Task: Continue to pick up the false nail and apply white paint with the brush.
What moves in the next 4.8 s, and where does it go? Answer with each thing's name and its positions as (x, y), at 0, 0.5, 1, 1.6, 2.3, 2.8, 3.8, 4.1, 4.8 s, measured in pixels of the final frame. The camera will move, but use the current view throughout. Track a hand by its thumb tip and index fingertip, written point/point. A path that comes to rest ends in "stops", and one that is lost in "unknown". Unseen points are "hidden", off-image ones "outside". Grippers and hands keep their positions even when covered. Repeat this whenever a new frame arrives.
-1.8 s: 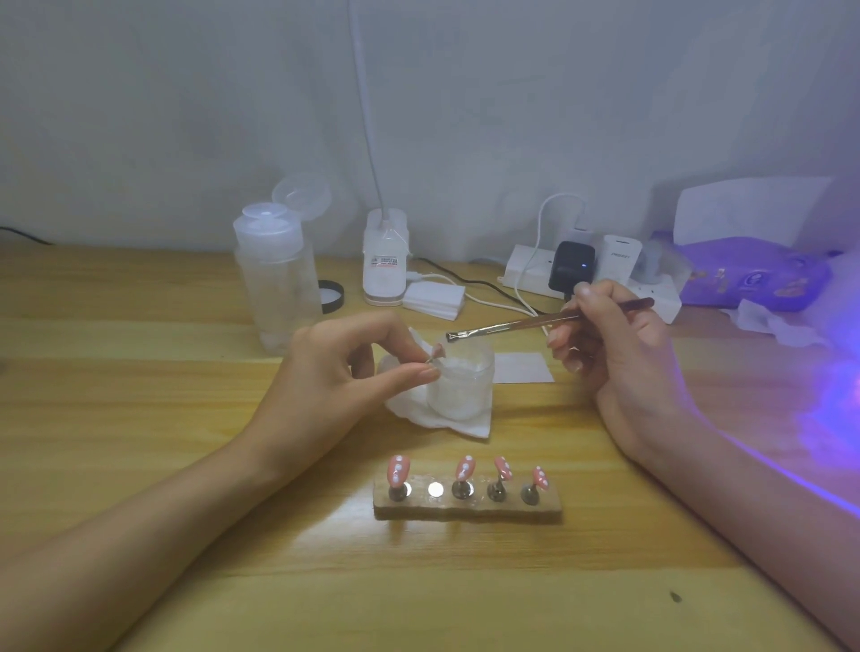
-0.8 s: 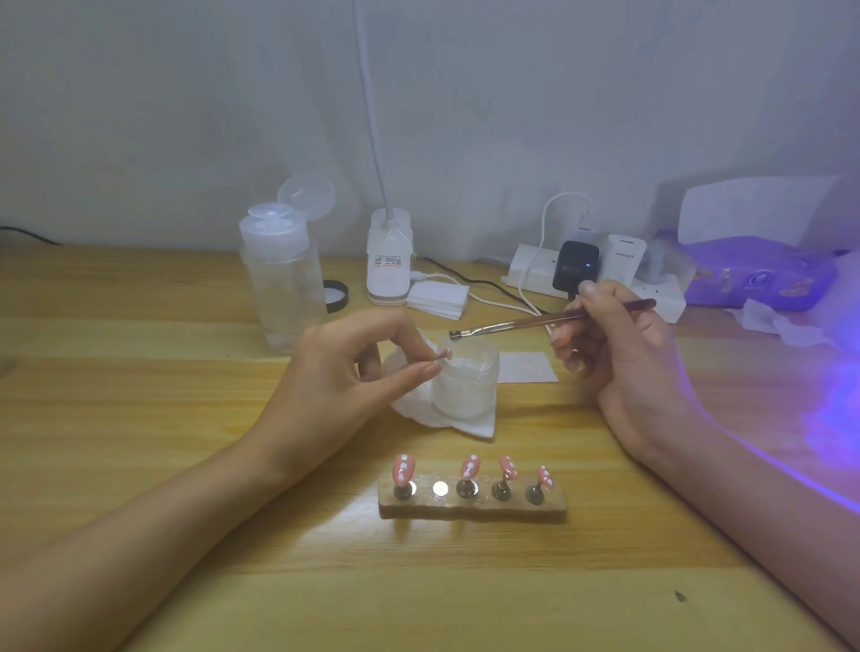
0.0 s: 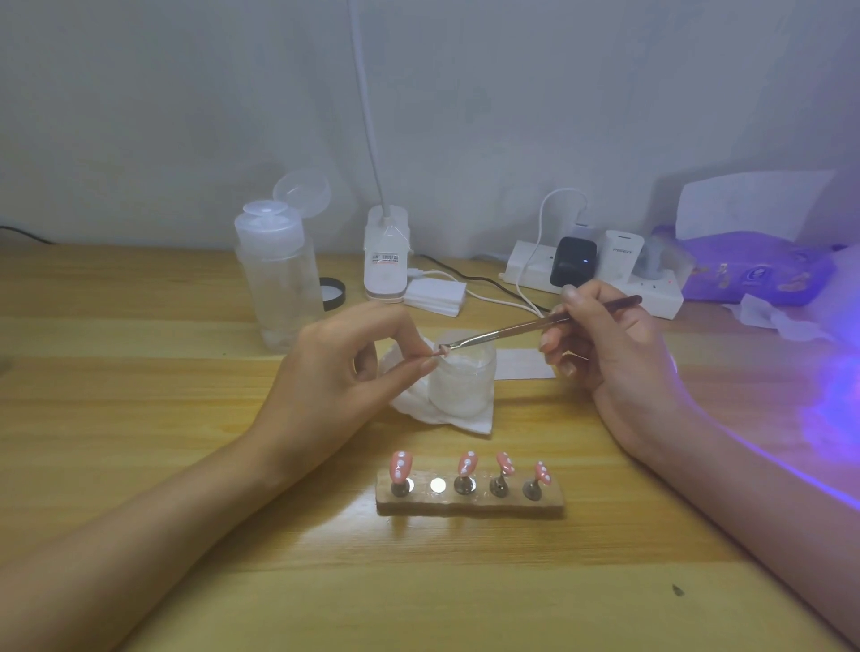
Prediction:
brown nail art brush: (542, 323) (540, 322) (550, 315) (549, 317) (541, 327) (602, 283) (587, 316) (585, 313) (573, 314)
pink dotted false nail on stand: (442, 351) (441, 353) (442, 352) (442, 350) (440, 350) (439, 350) (449, 331) (446, 478) (437, 466)
left hand: (436, 360)/(420, 365) (436, 359)/(420, 364) (438, 363)/(418, 369) (442, 366)/(421, 369) (440, 370)/(419, 372) (438, 371)/(417, 374) (464, 350)/(455, 342) (457, 486)/(454, 483) (476, 484)/(475, 472)
right hand: (563, 282)/(569, 316) (565, 281)/(571, 314) (573, 278)/(580, 310) (574, 278)/(578, 309) (560, 287)/(570, 320) (625, 244)/(629, 269) (610, 294)/(613, 289) (604, 294)/(610, 286) (593, 286)/(610, 305)

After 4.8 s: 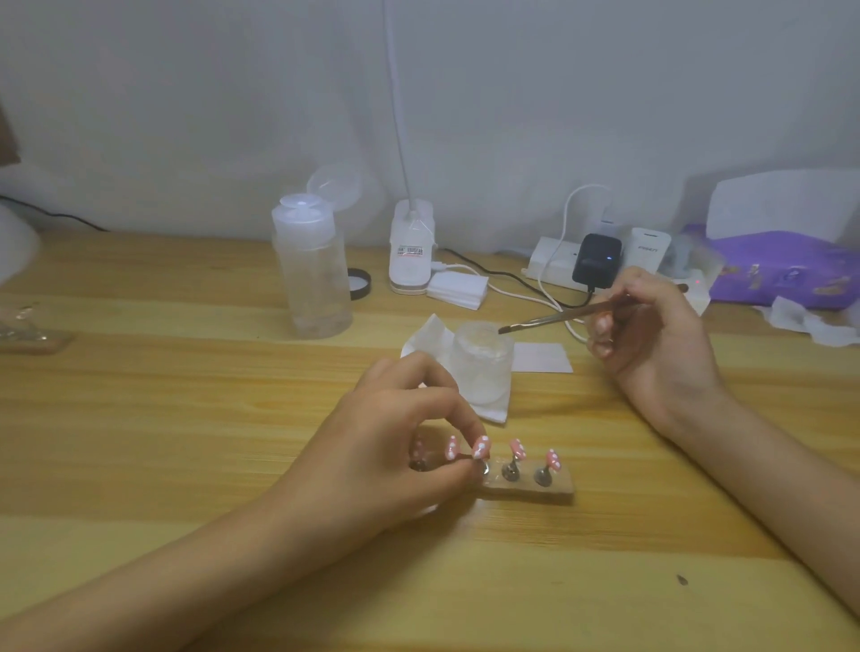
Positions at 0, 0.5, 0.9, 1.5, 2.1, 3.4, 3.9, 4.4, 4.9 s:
brown nail art brush: (593, 309) (582, 306) (554, 303) (568, 315) stops
pink dotted false nail on stand: (481, 448) (467, 409) (444, 270) (444, 312) (451, 333) (461, 342) stops
left hand: (489, 466)/(489, 455) (492, 393)/(481, 401) (455, 288)/(452, 285) (451, 319)/(447, 318) (450, 344)/(444, 338) (454, 350)/(440, 357) (454, 350)/(440, 356) (456, 355)/(441, 363) (462, 356)/(443, 362)
right hand: (614, 282)/(629, 302) (612, 264)/(621, 295) (550, 264)/(563, 297) (600, 275)/(599, 306) stops

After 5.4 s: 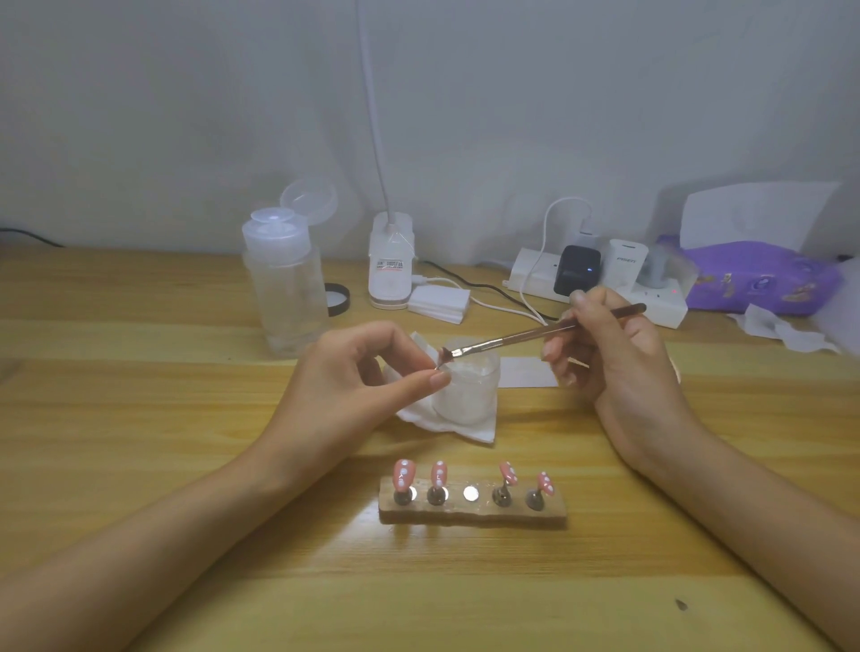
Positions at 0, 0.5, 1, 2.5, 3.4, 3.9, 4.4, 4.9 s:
brown nail art brush: (544, 331) (555, 334) (598, 302) (556, 328) (576, 297) (538, 303) (525, 311) (541, 314)
pink dotted false nail on stand: (445, 356) (444, 357) (445, 358) (442, 360) (406, 322) (430, 364) (437, 377) (432, 373)
left hand: (448, 375)/(427, 382) (449, 376)/(427, 383) (446, 378)/(425, 383) (440, 373)/(424, 380) (409, 332)/(401, 332) (431, 378)/(420, 371) (440, 387)/(428, 380) (434, 385)/(425, 379)
right hand: (574, 286)/(580, 324) (583, 294)/(590, 326) (627, 261)/(634, 286) (590, 283)/(590, 318) (626, 250)/(610, 286) (531, 260)/(545, 298) (521, 271)/(530, 311) (557, 260)/(558, 296)

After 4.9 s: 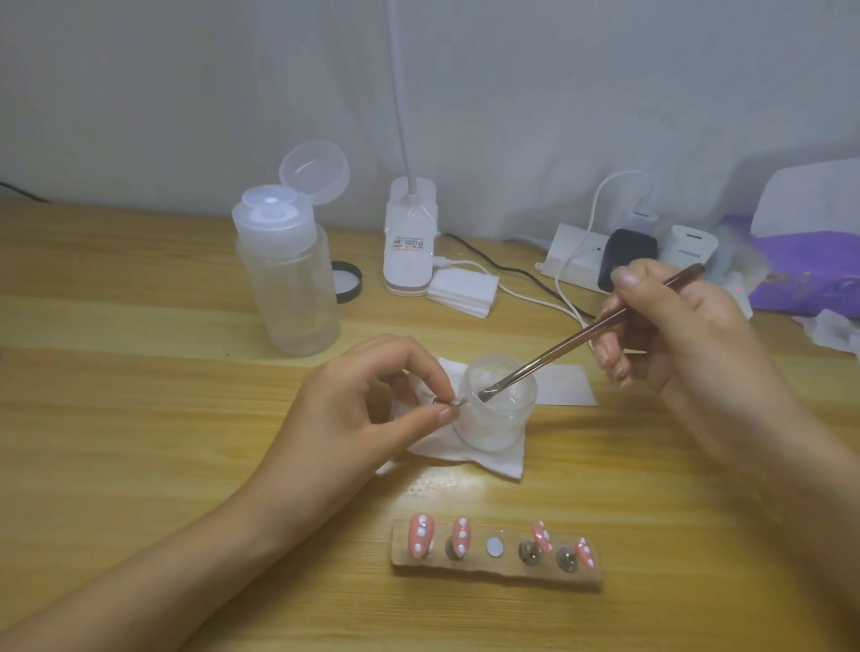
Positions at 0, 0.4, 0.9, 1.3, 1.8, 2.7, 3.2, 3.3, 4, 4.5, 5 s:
brown nail art brush: (590, 332) (579, 339) (577, 342) (585, 332) (581, 344) (578, 343) (577, 338) (578, 337) (575, 343) (577, 339) (587, 330)
right hand: (616, 267)/(614, 315) (574, 290)/(579, 337) (587, 287)/(588, 334) (622, 272)/(611, 313) (578, 297)/(575, 341) (580, 301)/(573, 342) (607, 287)/(597, 325) (615, 283)/(603, 319) (586, 299)/(577, 342) (606, 288)/(595, 328) (627, 269)/(615, 312)

